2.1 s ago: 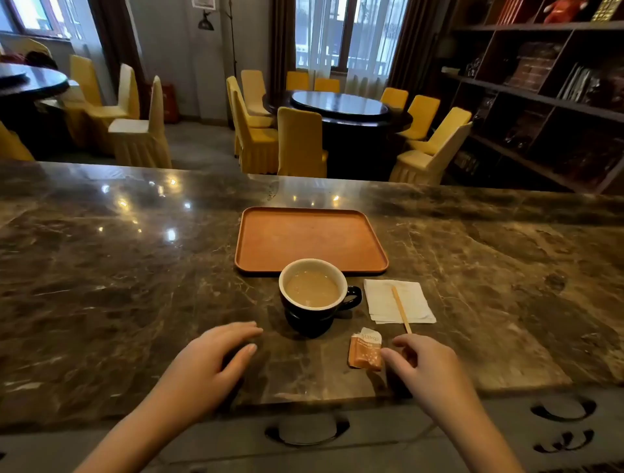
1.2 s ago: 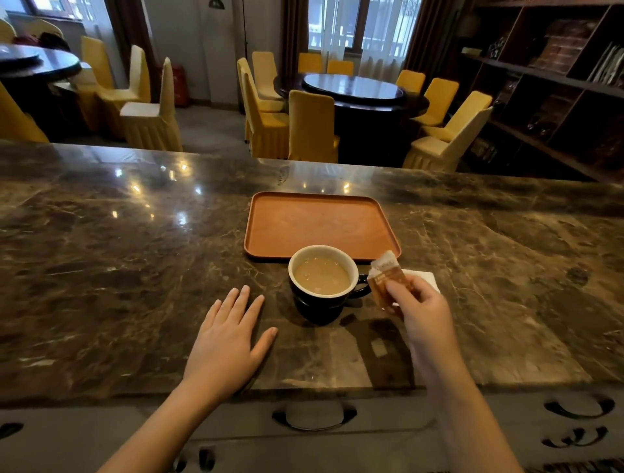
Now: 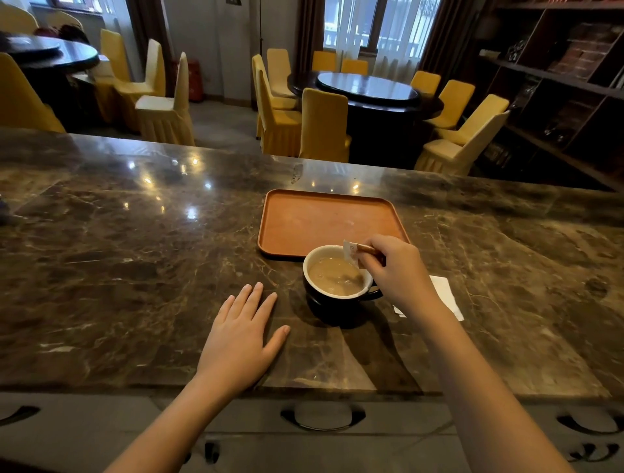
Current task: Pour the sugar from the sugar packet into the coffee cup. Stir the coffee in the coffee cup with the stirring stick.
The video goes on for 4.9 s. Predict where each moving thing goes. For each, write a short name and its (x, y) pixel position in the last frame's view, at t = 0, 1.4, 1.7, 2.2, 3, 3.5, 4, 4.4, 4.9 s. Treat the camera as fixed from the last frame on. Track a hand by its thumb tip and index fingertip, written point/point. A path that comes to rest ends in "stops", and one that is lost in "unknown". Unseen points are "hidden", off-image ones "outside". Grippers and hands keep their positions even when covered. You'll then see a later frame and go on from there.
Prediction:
orange and white sugar packet: (358, 252) (362, 246) (363, 244) (363, 247) (364, 245) (377, 250) (401, 300) (397, 335) (395, 343)
right hand: (359, 250)/(358, 257) (351, 250)/(361, 253) (352, 254)/(358, 246) (353, 254)/(355, 250) (355, 247)/(352, 251) (369, 246)/(363, 241) (398, 294)/(400, 293) (394, 322)/(397, 319) (399, 328)/(408, 313)

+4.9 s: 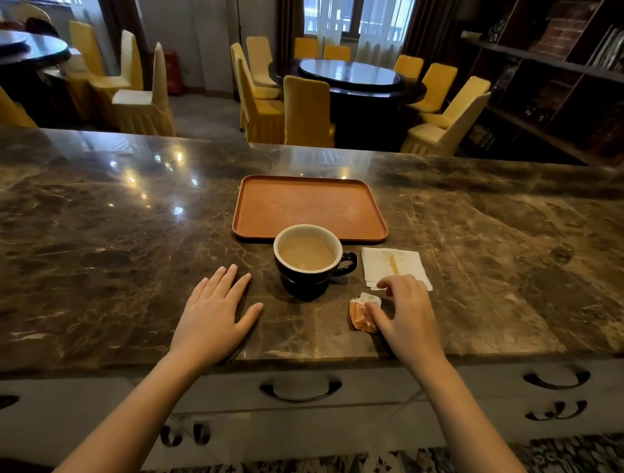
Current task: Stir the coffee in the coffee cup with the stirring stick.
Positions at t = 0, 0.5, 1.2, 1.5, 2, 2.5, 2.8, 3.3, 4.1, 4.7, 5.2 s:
wooden stirring stick: (395, 268) (395, 284) (334, 247) (320, 242) (322, 241) (326, 240) (315, 246) (316, 238) (322, 234) (332, 233) (292, 238)
right hand: (369, 300)/(377, 285) (408, 296)/(411, 304) (340, 238)/(338, 239) (331, 227)/(319, 235) (339, 225)/(325, 235) (347, 224)/(334, 232) (335, 230)/(323, 240) (339, 221)/(327, 231) (344, 220)/(332, 229) (354, 214)/(345, 227) (322, 229)/(312, 240)

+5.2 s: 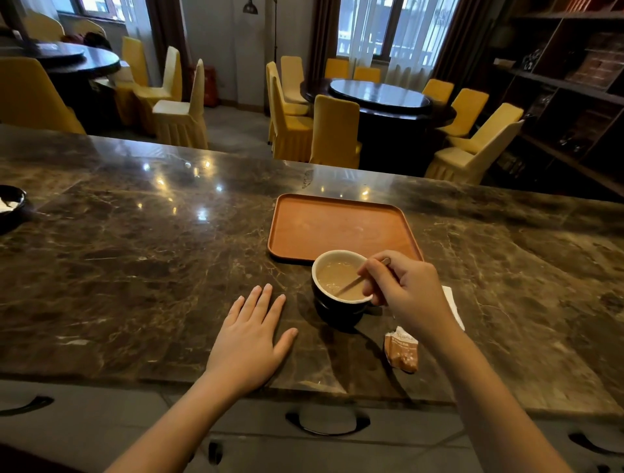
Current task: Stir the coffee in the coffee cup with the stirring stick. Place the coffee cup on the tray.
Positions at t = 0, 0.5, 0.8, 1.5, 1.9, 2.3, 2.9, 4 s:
wooden stirring stick: (357, 280) (391, 258) (396, 265) (449, 317) (443, 326) (445, 335) stops
black coffee cup with white interior: (343, 287) (343, 287) (343, 287) (343, 287) (343, 287) (343, 287) (343, 287) (351, 268)
right hand: (368, 260)/(356, 271) (404, 246)/(394, 251) (410, 253)/(398, 257) (451, 332)/(448, 317) (442, 361)/(441, 334) (441, 355)/(441, 332) (380, 285)/(370, 270) (386, 273)/(385, 280)

